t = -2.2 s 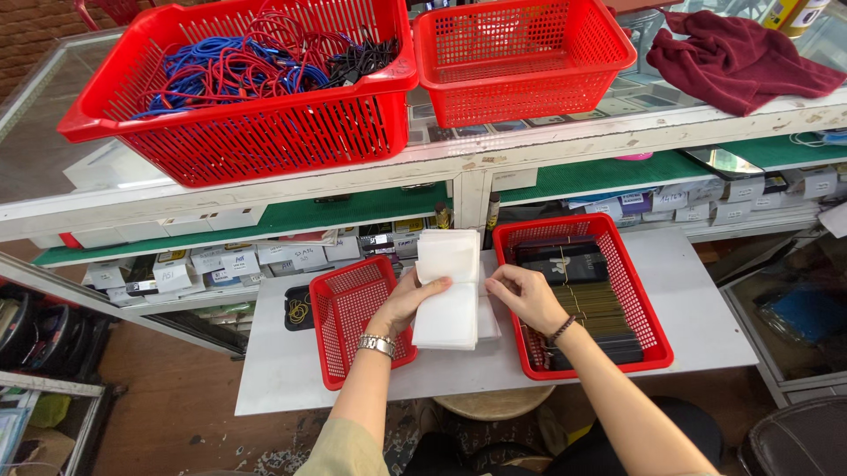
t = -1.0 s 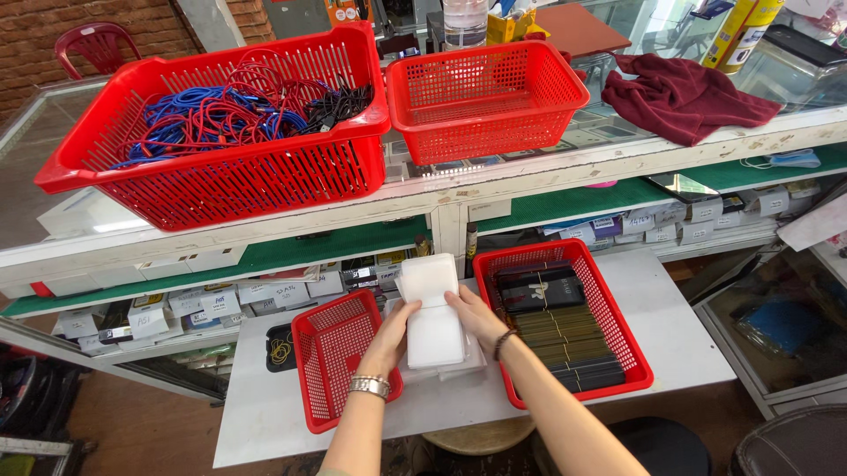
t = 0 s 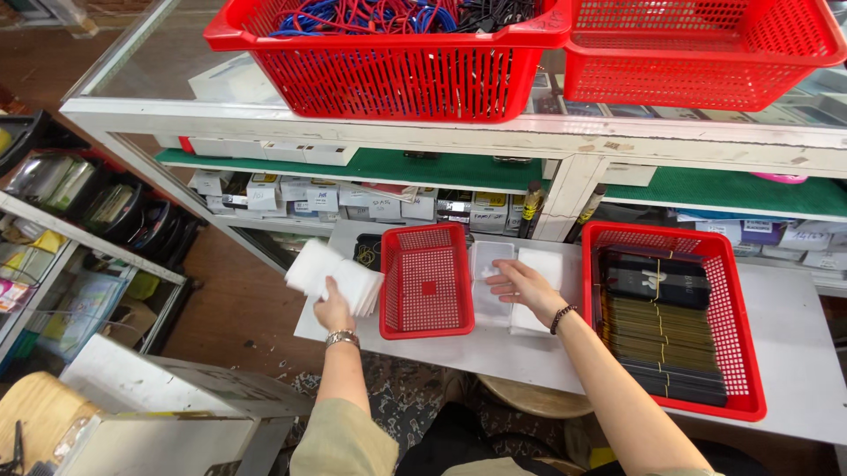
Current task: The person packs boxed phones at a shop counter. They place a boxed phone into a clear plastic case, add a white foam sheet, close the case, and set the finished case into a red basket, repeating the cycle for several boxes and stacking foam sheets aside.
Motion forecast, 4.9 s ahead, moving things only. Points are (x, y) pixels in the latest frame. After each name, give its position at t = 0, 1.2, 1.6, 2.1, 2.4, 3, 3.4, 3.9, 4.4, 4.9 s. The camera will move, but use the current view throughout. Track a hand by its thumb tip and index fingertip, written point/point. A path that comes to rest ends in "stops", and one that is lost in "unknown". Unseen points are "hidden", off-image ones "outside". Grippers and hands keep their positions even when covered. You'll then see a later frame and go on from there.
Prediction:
thin stack of white foam-sleeved packs: (537, 291) (534, 281) (521, 269) (531, 287) (501, 268) (520, 285) (523, 290) (527, 300) stops
yellow rubber band: hidden (522, 287) (508, 270) (511, 281) (478, 300) (488, 286) (494, 278) (500, 268) (361, 245) hidden
left hand: (326, 265)/(325, 286) (469, 300)/(458, 255) (501, 252)/(506, 250) (516, 254)/(534, 276) (481, 235)/(504, 248) (507, 264)/(505, 259) (500, 274)/(500, 264) (496, 261)/(495, 263) (362, 238)/(359, 239) (448, 243)/(447, 237)
right hand: (505, 265)/(494, 265) (513, 283)/(558, 258) (517, 275)/(526, 254) (514, 292)/(520, 292) (479, 315)/(488, 320) (519, 292)/(517, 288) (535, 288)/(539, 278) (514, 267)/(507, 262) (523, 281)/(534, 275) (519, 309)/(562, 273)

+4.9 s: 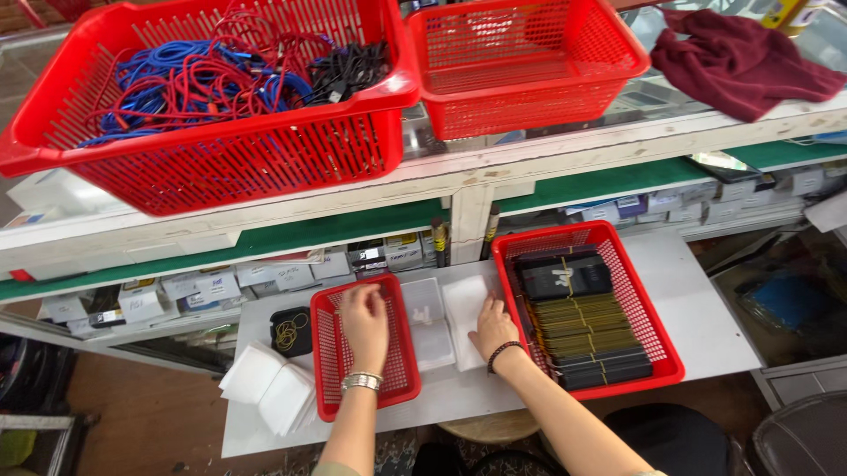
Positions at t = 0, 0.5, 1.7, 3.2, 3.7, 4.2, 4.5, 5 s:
white foam sleeve: hidden (473, 294) (485, 333) (371, 342) stops
white foam sleeve: hidden hidden hidden hidden (439, 308) (445, 293) (464, 308) (443, 326)
white printed screen protector card: hidden hidden (505, 290) (578, 320) stops
white printed screen protector card: hidden hidden hidden hidden hidden hidden (461, 279) (568, 303)
left hand: (378, 293)/(375, 288) (458, 260)/(462, 254) (495, 318)/(493, 313) (380, 326)/(344, 283) (445, 302)/(435, 283) (438, 265)/(440, 260) (469, 287)/(471, 283) (456, 310)/(450, 311)
right hand: (467, 333)/(494, 285) (484, 300)/(483, 291) (504, 281)/(499, 277) (450, 335)/(480, 286) (456, 334)/(477, 279) (469, 312)/(471, 312) (480, 301)/(485, 296) (603, 290)/(610, 272)

